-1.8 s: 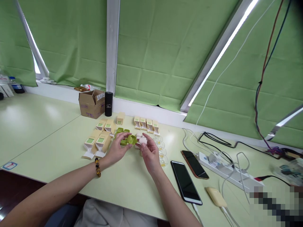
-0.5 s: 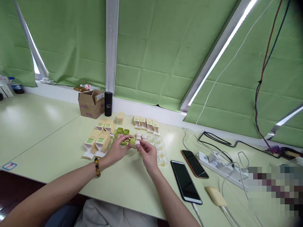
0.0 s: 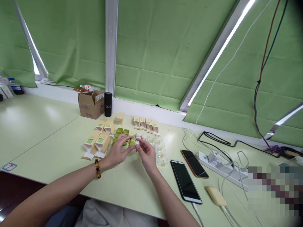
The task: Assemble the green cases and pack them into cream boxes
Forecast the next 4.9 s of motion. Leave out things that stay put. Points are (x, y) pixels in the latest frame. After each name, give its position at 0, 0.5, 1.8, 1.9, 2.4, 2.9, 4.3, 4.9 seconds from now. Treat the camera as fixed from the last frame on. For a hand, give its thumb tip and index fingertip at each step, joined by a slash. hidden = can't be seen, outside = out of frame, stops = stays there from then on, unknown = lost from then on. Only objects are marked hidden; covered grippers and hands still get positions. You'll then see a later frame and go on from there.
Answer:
left hand: (134, 146)/(134, 138) (133, 146)/(134, 137) (135, 148)/(135, 136) (135, 149)/(135, 136) (132, 142)/(131, 135) (134, 142)/(137, 144) (133, 147)/(135, 139) (134, 148)/(135, 139)

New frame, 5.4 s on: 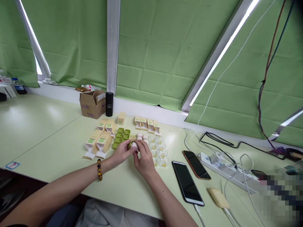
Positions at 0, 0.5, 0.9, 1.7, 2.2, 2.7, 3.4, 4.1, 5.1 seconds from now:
green case cap with yellow loop: (131, 145) (131, 144) (131, 144) (137, 141) (134, 144) (132, 142) (131, 142) (128, 140) (125, 138)
white rounded insert: (134, 146) (134, 146) (133, 145) (141, 140) (137, 140) (134, 140) (132, 138) (128, 135) (125, 133)
clear plastic case cover: hidden hidden hidden hidden hidden hidden (154, 161) (140, 141) (137, 144)
left hand: (138, 147)/(139, 142) (137, 147)/(139, 143) (137, 146)/(139, 143) (133, 147)/(134, 134) (133, 147)/(136, 139) (132, 139)/(133, 140) (129, 137)/(130, 141) (126, 134)/(128, 137) (124, 133)/(125, 133)
right hand: (136, 150)/(134, 139) (135, 150)/(134, 140) (135, 150)/(134, 140) (140, 143)/(143, 139) (146, 140)/(138, 142) (147, 140)/(137, 142) (159, 154)/(155, 154) (144, 137)/(143, 140) (136, 149)/(136, 142)

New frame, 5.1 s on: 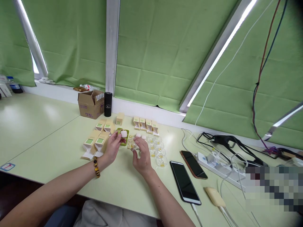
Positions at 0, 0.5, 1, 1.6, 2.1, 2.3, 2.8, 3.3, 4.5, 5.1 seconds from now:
green case cap with yellow loop: (123, 138) (123, 134) (126, 135) (128, 138) (131, 139) (132, 139) (135, 139) (135, 139) (134, 141) (137, 139)
white rounded insert: (124, 134) (126, 135) (129, 138) (131, 141) (133, 142) (133, 142) (135, 144) hidden hidden (137, 144)
left hand: (123, 133)/(123, 133) (124, 135)/(123, 128) (127, 138)/(126, 132) (130, 140)/(128, 135) (131, 142)/(129, 137) (129, 140)/(129, 135) (132, 144)/(129, 135) (133, 147)/(131, 136) (131, 146)/(131, 138) (132, 146)/(131, 136)
right hand: (135, 150)/(135, 142) (137, 144)/(142, 138) (140, 141)/(140, 140) (137, 142)/(138, 140) (137, 142)/(138, 140) (138, 142)/(139, 140) (141, 141)/(142, 139) (140, 142)/(142, 138) (131, 146)/(135, 136) (141, 141)/(138, 139)

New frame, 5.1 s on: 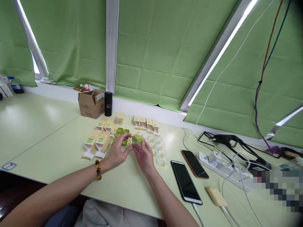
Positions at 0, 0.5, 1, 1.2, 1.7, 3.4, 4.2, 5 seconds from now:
green case cap with yellow loop: (138, 139) (137, 143) (136, 151) (135, 153) (133, 159) stops
clear plastic case cover: (137, 145) (138, 148) (140, 154) (139, 155) hidden (133, 166) stops
cream box with green label: (137, 122) (137, 122) (137, 122) (137, 122) (137, 122) (124, 125) (137, 147) (139, 148)
left hand: (132, 146)/(131, 136) (130, 144)/(131, 133) (136, 157)/(140, 144) (138, 161)/(139, 148) (136, 169)/(134, 159) unknown
right hand: (142, 141)/(139, 139) (141, 140)/(138, 140) (140, 140)/(136, 142) (147, 137)/(145, 138) (141, 131)/(137, 133) (135, 153)/(129, 149) (140, 146)/(140, 134) (140, 152)/(142, 139)

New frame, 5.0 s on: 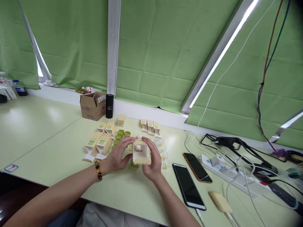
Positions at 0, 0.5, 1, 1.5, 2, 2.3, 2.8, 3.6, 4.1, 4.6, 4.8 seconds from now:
cream box with green label: (140, 151) (135, 143) (136, 140) (137, 141) (138, 141) (138, 141) (138, 142) stops
left hand: (132, 154)/(133, 142) (129, 143)/(131, 135) (133, 149)/(135, 138) (132, 147)/(135, 138) (134, 147)/(136, 140) (133, 150)/(137, 139) (137, 155)/(136, 136) (132, 146)/(133, 138) (134, 148)/(134, 139) stops
right hand: (141, 154)/(143, 142) (139, 151)/(139, 142) (142, 150)/(140, 140) (140, 151)/(140, 141) (140, 149)/(140, 142) (141, 148)/(141, 142) (141, 148)/(141, 140) (137, 153)/(138, 141) (138, 150)/(138, 142) stops

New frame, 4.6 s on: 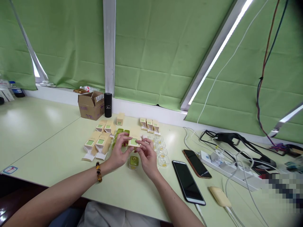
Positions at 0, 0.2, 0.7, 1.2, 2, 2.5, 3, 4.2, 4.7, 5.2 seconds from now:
green case cap with yellow loop: (134, 161) (134, 161) (134, 161) (134, 161) (143, 151) (151, 143) (150, 143) (138, 149) (135, 153) (134, 154)
clear plastic case cover: (134, 166) (134, 166) (134, 166) (134, 166) (139, 155) (146, 144) (145, 145) (135, 152) hidden hidden
cream box with green label: (134, 141) (134, 140) (132, 130) (125, 132) (132, 142) (138, 157) (137, 158) (134, 157) stops
left hand: (133, 146)/(132, 140) (133, 146)/(133, 138) (130, 141)/(129, 132) (128, 138)/(125, 131) (131, 149)/(130, 140) (133, 165)/(135, 153) (136, 154)/(140, 151) (127, 152)/(135, 141) stops
right hand: (138, 147)/(136, 142) (138, 148)/(136, 140) (137, 153)/(137, 138) (138, 152)/(135, 153) (141, 155)/(140, 147) (151, 146)/(151, 138) (150, 146)/(150, 139) (139, 155)/(138, 148) (139, 152)/(137, 153) (137, 151)/(135, 153)

